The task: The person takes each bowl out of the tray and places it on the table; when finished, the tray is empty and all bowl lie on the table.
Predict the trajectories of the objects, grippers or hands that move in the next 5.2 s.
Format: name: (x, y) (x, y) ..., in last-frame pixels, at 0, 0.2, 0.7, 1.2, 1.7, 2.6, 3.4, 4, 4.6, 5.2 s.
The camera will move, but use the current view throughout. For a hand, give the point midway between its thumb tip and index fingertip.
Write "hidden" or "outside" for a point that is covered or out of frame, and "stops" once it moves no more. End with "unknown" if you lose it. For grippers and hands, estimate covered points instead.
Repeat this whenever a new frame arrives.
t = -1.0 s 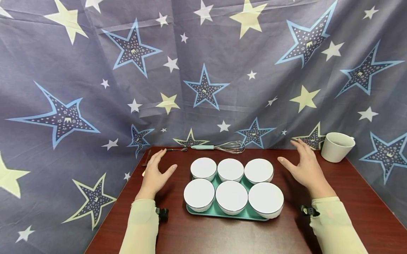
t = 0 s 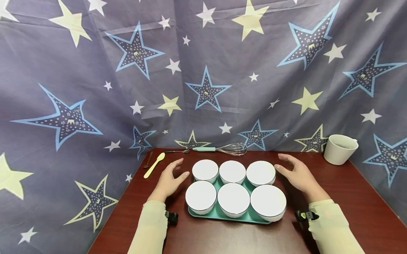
white bowl: (261, 174) (261, 174) (261, 174) (261, 174) (261, 174) (262, 173) (271, 167) (279, 168) (281, 169) (281, 172)
left hand: (182, 165) (184, 166) (189, 166) (191, 168) stops
right hand: (273, 159) (270, 161) (267, 164) (266, 166) (267, 167) (268, 167) (279, 163) (287, 164) (289, 166) (288, 169)

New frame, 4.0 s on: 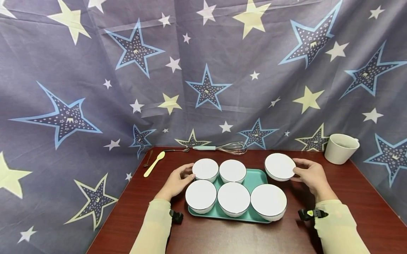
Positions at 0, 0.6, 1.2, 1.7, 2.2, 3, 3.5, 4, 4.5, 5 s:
white bowl: (280, 167) (282, 168) (281, 171) (282, 172) (274, 173) stops
right hand: (288, 164) (289, 166) (289, 168) (289, 169) (291, 167) (288, 150) (271, 146) (255, 147) (243, 151) (237, 156)

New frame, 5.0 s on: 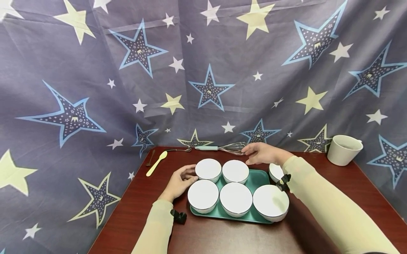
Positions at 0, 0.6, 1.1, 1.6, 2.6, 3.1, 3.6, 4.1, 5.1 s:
white bowl: (235, 172) (235, 172) (235, 172) (235, 173) (238, 172) (243, 162) (250, 157) (261, 156) (291, 150)
right hand: (239, 156) (234, 161) (235, 163) (238, 166) (241, 166) (247, 156) (254, 151) (266, 151) (297, 148)

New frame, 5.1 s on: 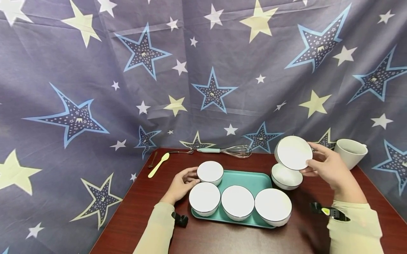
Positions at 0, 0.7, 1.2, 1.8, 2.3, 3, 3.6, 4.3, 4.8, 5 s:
white bowl: (294, 153) (313, 154) (321, 159) (326, 166) (324, 170) (323, 177) (321, 180) stops
right hand: (300, 151) (318, 154) (324, 160) (330, 167) (329, 172) (330, 176) stops

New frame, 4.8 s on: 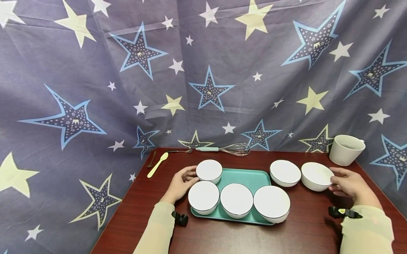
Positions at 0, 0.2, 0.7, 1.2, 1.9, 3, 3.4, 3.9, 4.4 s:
left hand: (194, 172) (194, 172) (194, 172) (191, 170) (188, 173) (188, 188) (190, 193) stops
right hand: (327, 173) (327, 173) (332, 170) (333, 164) (322, 152) (293, 145) (278, 141) (261, 135) (245, 140)

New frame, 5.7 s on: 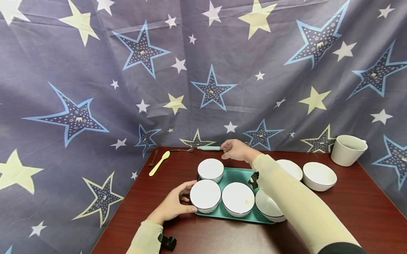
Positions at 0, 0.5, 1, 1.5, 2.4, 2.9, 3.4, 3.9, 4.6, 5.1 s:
white bowl: (211, 170) (211, 170) (211, 170) (211, 171) (212, 169) (218, 163) (228, 158) (240, 156) (271, 155) (300, 149)
right hand: (217, 152) (213, 159) (212, 162) (214, 163) (216, 162) (221, 157) (232, 152) (246, 150) (279, 150) (308, 148)

